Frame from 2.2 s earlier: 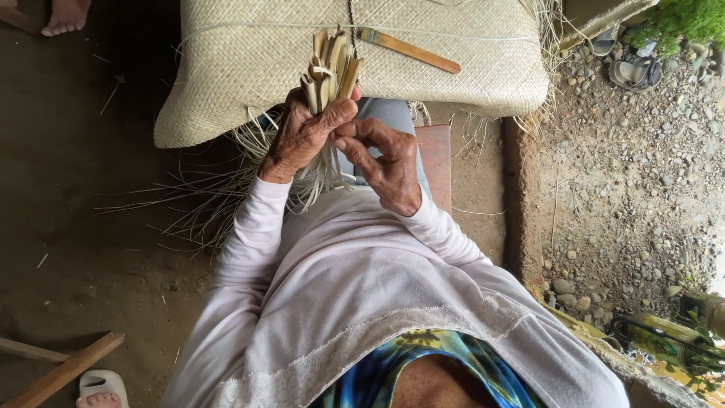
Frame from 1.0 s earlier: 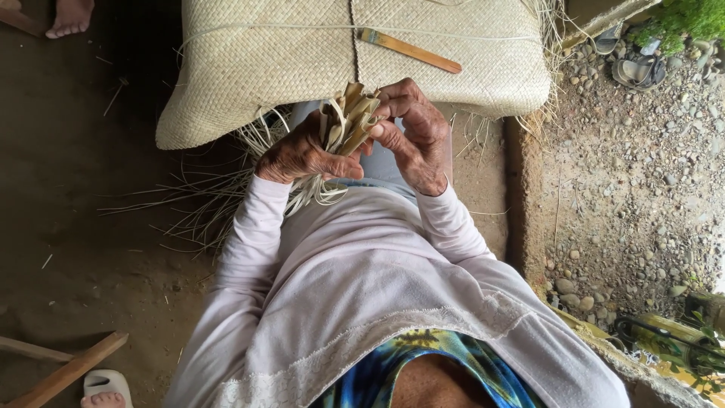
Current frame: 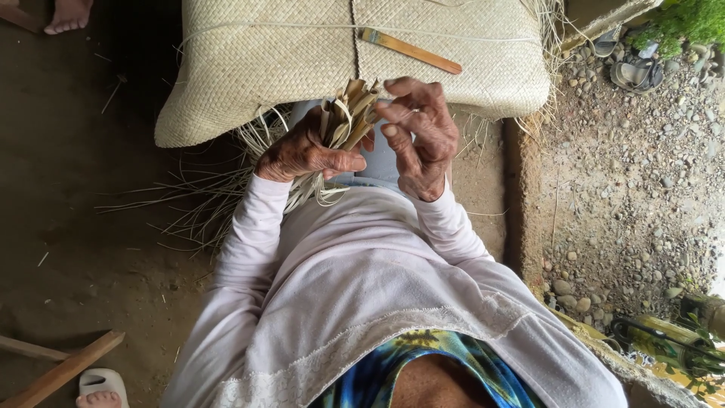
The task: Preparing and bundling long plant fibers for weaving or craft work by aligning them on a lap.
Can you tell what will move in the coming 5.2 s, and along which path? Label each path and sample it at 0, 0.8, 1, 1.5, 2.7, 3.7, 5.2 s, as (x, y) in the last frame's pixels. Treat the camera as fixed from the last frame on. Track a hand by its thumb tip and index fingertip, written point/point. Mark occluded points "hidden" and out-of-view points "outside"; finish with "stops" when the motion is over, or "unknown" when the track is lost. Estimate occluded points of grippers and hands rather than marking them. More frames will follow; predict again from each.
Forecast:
bundle of long pale plant fibers: (323, 147) (333, 150) (340, 147) (336, 147) (333, 141) (386, 139) (360, 145)
left hand: (366, 169)/(375, 145) (382, 151)/(372, 155) (382, 153)/(374, 151) (369, 152)/(373, 147) (358, 159)/(358, 153) (394, 163)/(381, 77) (400, 156)/(380, 157)
right hand: (388, 126)/(377, 106) (376, 124)/(364, 105) (371, 130)/(375, 117) (384, 108)/(387, 107) (361, 131)/(390, 88) (429, 89)/(446, 46) (501, 118)/(463, 53)

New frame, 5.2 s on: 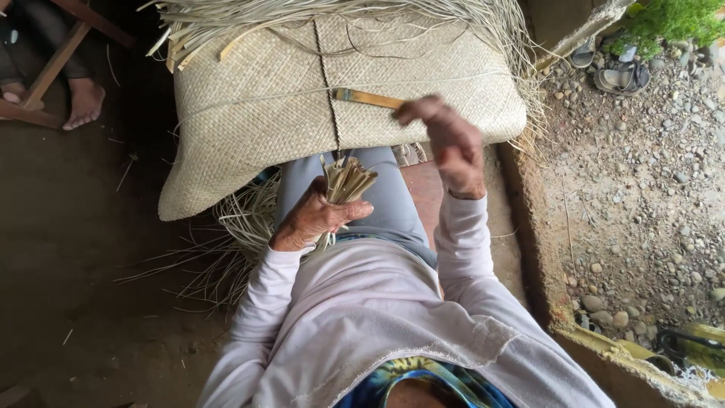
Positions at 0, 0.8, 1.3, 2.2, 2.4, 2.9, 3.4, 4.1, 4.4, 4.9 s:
bundle of long pale plant fibers: (332, 204) (336, 202) (308, 194) (364, 178) (356, 184) (339, 177) (349, 194) (355, 187) (344, 183) (341, 176)
left hand: (372, 209)/(353, 213) (366, 217)/(352, 206) (223, 256)/(222, 236) (380, 192)/(370, 182) (368, 196)/(360, 198) (344, 191)/(345, 206) (354, 208)/(352, 222) (362, 197)/(356, 214) (351, 196)/(347, 212) (350, 187)/(350, 203)
right hand: (453, 167)/(407, 114) (343, 183)/(310, 178) (425, 100)/(421, 124) (406, 112)/(396, 134) (410, 109)/(397, 127) (417, 120)/(393, 104) (379, 143)/(365, 124) (370, 142)/(362, 133) (422, 131)/(392, 97) (427, 118)/(413, 117)

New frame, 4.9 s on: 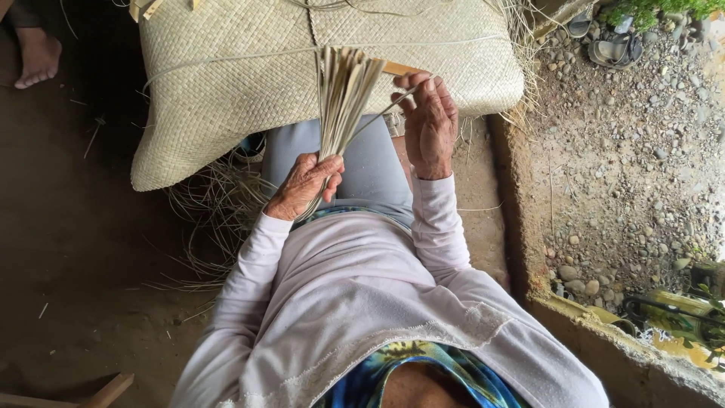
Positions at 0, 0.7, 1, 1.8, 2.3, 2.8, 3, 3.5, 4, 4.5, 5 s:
bundle of long pale plant fibers: (332, 147) (289, 141) (289, 146) (246, 135) (295, 148) (290, 149) (295, 150) (239, 138) (192, 157) (52, 217) (101, 212)
single long pale fiber strand: (314, 48) (314, 48) (314, 48) (314, 48) (314, 48) (314, 48) (314, 48) (314, 48) (314, 48) (314, 48) (287, 53)
left hand: (341, 159)/(340, 177) (316, 138)/(311, 154) (317, 142)/(313, 151) (272, 124)/(274, 132) (325, 141)/(321, 170) (324, 145)/(314, 168) (325, 150)/(314, 166) (263, 120)/(272, 141) (219, 142)/(233, 156) (90, 193)/(95, 212) (134, 190)/(136, 196)
right hand: (427, 85)/(412, 84) (328, 150)/(325, 148) (319, 153)/(321, 157) (340, 136)/(342, 141) (315, 127)/(326, 133) (310, 124)/(321, 131) (309, 120)/(320, 129) (261, 188)/(265, 191) (233, 196)/(240, 200) (269, 190)/(230, 180) (293, 57)/(285, 49)

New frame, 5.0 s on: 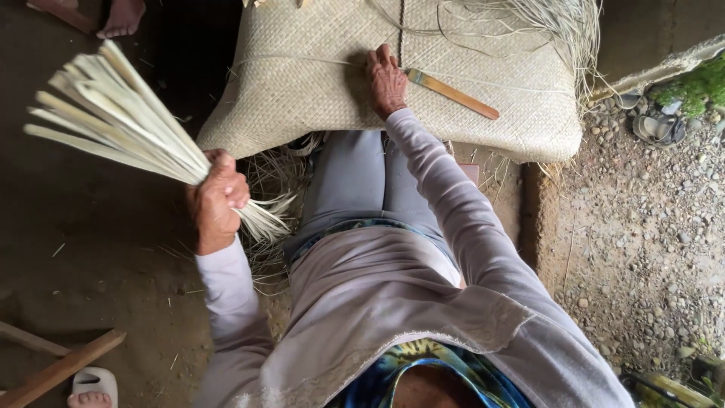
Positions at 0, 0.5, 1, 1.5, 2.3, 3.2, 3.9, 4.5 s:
bundle of long pale plant fibers: (195, 170) (256, 151) (193, 156) (175, 194) (241, 139) (312, 145) (233, 120) (217, 119)
single long pale fiber strand: (385, 66) (374, 94) (360, 124) (373, 136) (378, 162) (367, 207) (366, 186) (372, 186)
left hand: (228, 157)/(227, 163) (287, 136)/(289, 129) (222, 137)/(228, 145) (149, 153)/(160, 162) (280, 131)/(273, 137) (342, 151)/(348, 158) (247, 106)/(272, 105) (226, 103)/(254, 110)
right hand: (376, 69)/(371, 60) (302, 142)/(303, 144) (426, 109)/(422, 115) (520, 114)/(517, 123) (390, 187)/(377, 183) (390, 186)/(394, 200) (427, 212)/(431, 216) (446, 217)/(446, 221)

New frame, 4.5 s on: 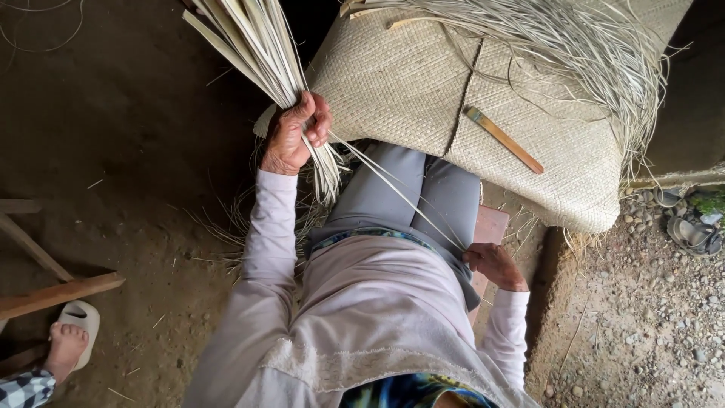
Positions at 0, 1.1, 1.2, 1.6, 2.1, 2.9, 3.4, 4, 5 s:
bundle of long pale plant fibers: (294, 104) (330, 120) (335, 125) (348, 129) (355, 133) (370, 144) (380, 148) (377, 146) (387, 159)
single long pale fiber strand: (408, 204) (416, 199) (422, 207) (439, 232) (441, 238) (448, 241) (455, 244) (452, 246) (422, 239)
left hand: (307, 93)/(327, 106) (350, 115)/(362, 131) (355, 120)/(366, 135) (370, 126)/(381, 139) (378, 127)/(383, 144) (397, 138)/(401, 151) (413, 151)/(410, 155) (401, 140)/(404, 153) (412, 166)/(401, 181)
right hand: (466, 256)/(465, 260) (392, 181)/(384, 171) (383, 182)/(374, 183) (374, 190)/(366, 198) (379, 185)/(368, 195) (385, 181)/(381, 193) (398, 173)/(392, 187) (385, 181)/(384, 188) (410, 198)/(402, 170)

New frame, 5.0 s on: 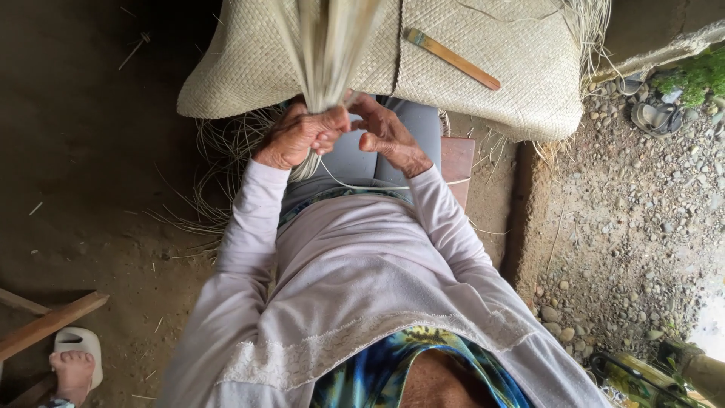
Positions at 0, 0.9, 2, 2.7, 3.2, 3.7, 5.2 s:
bundle of long pale plant fibers: (321, 108) (337, 118) (463, 131) (453, 97) (367, 34) (367, 39) (359, 36)
flat wooden tool with green band: (452, 59) (452, 59) (452, 59) (452, 59) (452, 59) (445, 33) (451, 19)
left hand: (350, 109)/(343, 129) (207, 171)/(200, 166) (478, 129)/(453, 147) (441, 120)/(425, 140) (378, 46)/(385, 67) (375, 50)/(382, 67) (368, 44)/(376, 64)
right hand: (356, 147)/(343, 116) (530, 67)/(514, 95) (534, 87)/(510, 115) (489, 44)/(468, 66) (474, 44)/(477, 27) (448, 18)/(443, 13) (430, 5)/(425, 3)

